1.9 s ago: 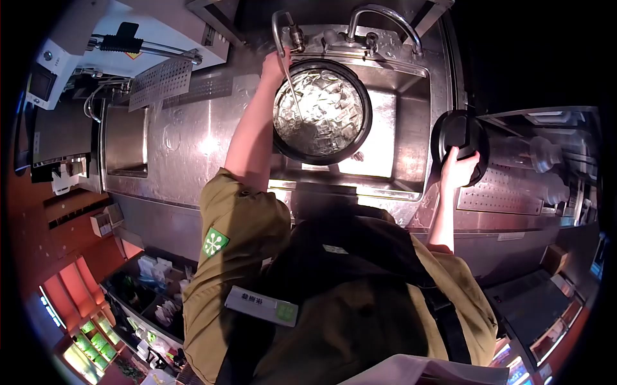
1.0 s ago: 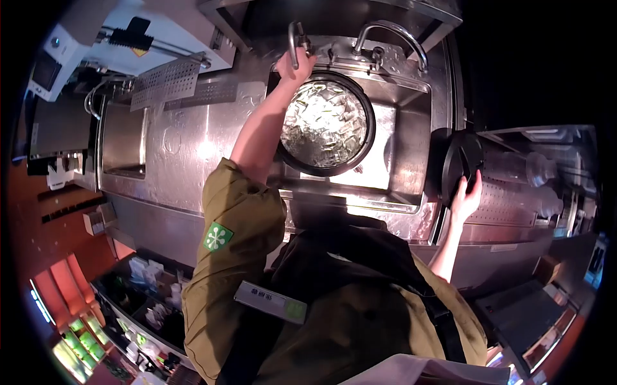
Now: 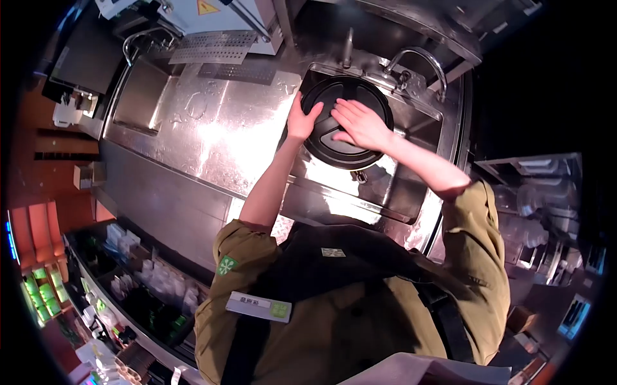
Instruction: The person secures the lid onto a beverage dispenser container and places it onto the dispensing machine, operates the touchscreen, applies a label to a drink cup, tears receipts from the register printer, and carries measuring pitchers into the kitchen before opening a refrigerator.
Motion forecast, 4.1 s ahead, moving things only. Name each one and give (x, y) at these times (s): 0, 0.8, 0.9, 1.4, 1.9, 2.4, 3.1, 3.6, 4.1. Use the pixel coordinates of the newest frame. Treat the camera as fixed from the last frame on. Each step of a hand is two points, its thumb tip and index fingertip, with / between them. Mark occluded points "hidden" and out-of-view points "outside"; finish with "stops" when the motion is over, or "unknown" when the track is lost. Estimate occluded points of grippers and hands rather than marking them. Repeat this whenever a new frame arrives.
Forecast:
round black dispenser lid: (347, 122) (348, 123) (349, 123) (350, 107) (372, 108) (538, 302) (529, 345) (549, 311) (546, 292)
white beverage dispenser with black spigot: (347, 130) (342, 125) (345, 128) (342, 127) (368, 139) (471, 230) (512, 305) (526, 283) (521, 270)
left hand: (317, 103)/(297, 93) (303, 120)/(296, 109) (308, 125)/(298, 112) (327, 152)/(325, 143) (359, 159)/(356, 158) (414, 373)/(427, 361) (518, 372)/(511, 369) (556, 321)/(549, 322) (558, 272)/(574, 255)
right hand: (337, 137)/(336, 111) (327, 124)/(341, 114) (352, 118)/(356, 106) (374, 100)/(387, 105) (398, 79)/(408, 90) (590, 249)/(575, 270) (562, 324)/(555, 329) (572, 283)/(568, 290) (559, 292)/(563, 266)

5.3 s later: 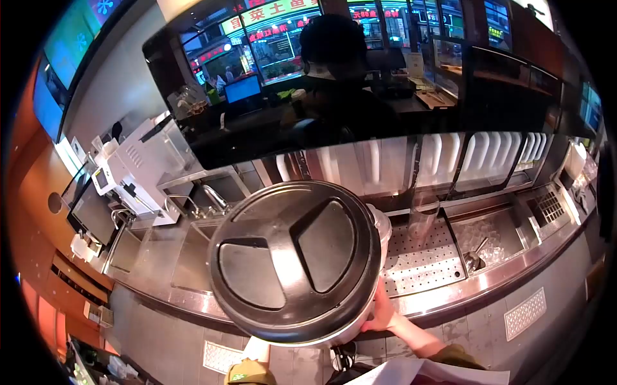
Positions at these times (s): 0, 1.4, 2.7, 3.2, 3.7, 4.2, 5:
white beverage dispenser with black spigot: (304, 274) hidden outside outside outside outside outside

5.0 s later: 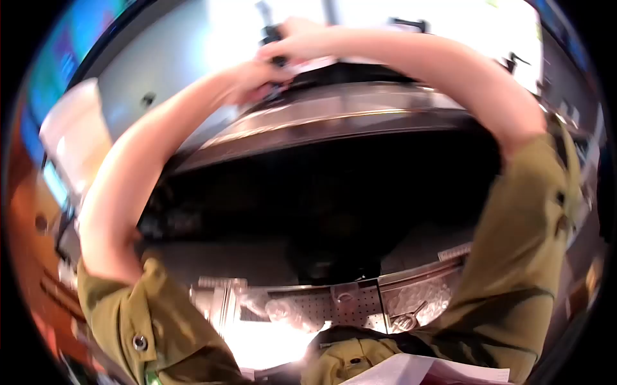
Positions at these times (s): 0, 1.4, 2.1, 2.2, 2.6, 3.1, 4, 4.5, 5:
left hand: (290, 79)/(286, 82) (266, 66)/(261, 73) (276, 64)/(260, 76) (282, 66)/(260, 78) (281, 67)/(251, 78) (184, 145)/(180, 153) (169, 147)/(171, 135) (579, 136)/(571, 118) (571, 125)/(561, 116)
right hand: (258, 62)/(287, 62) (257, 77)/(265, 82) (279, 68)/(269, 73) (282, 66)/(277, 73) (252, 15)/(240, 13) (231, 32)/(228, 30) unknown

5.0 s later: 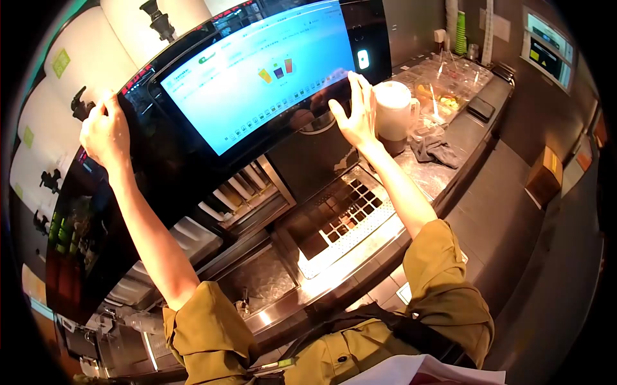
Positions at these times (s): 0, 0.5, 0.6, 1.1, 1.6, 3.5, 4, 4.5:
right hand: (332, 104)/(353, 74) (326, 113)/(335, 90) (310, 121)/(317, 95) (334, 98)/(347, 97) (331, 104)/(339, 110) unknown

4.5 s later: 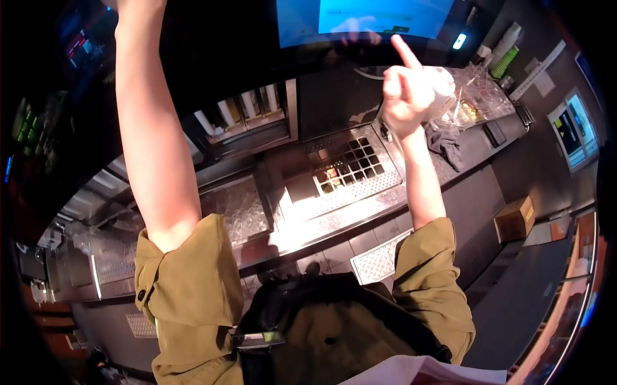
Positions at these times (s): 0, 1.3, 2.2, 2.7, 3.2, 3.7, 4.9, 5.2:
steel ice bin cover: hidden hidden (191, 218) (146, 240) hidden hidden hidden hidden
right hand: (388, 70)/(392, 75) (195, 211)/(197, 195) (212, 231)/(229, 226) (124, 237)/(118, 214) (85, 251)/(88, 240) (73, 339)/(70, 335) (67, 323)/(67, 320) (66, 308)/(66, 307)

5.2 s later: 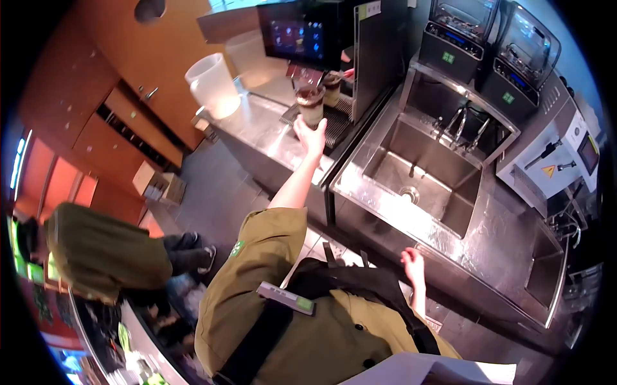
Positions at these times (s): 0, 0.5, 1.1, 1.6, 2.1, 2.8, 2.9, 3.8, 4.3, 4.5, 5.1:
clear cup of iced drink: (310, 106) (300, 85) (363, 229) outside outside outside outside hidden hidden hidden outside
left hand: (325, 121)/(300, 115) (322, 106)/(294, 93) (362, 226)/(371, 186) outside outside outside outside outside outside outside outside
right hand: (405, 253)/(407, 250) (363, 292)/(368, 295) (314, 355)/(319, 359) outside unknown

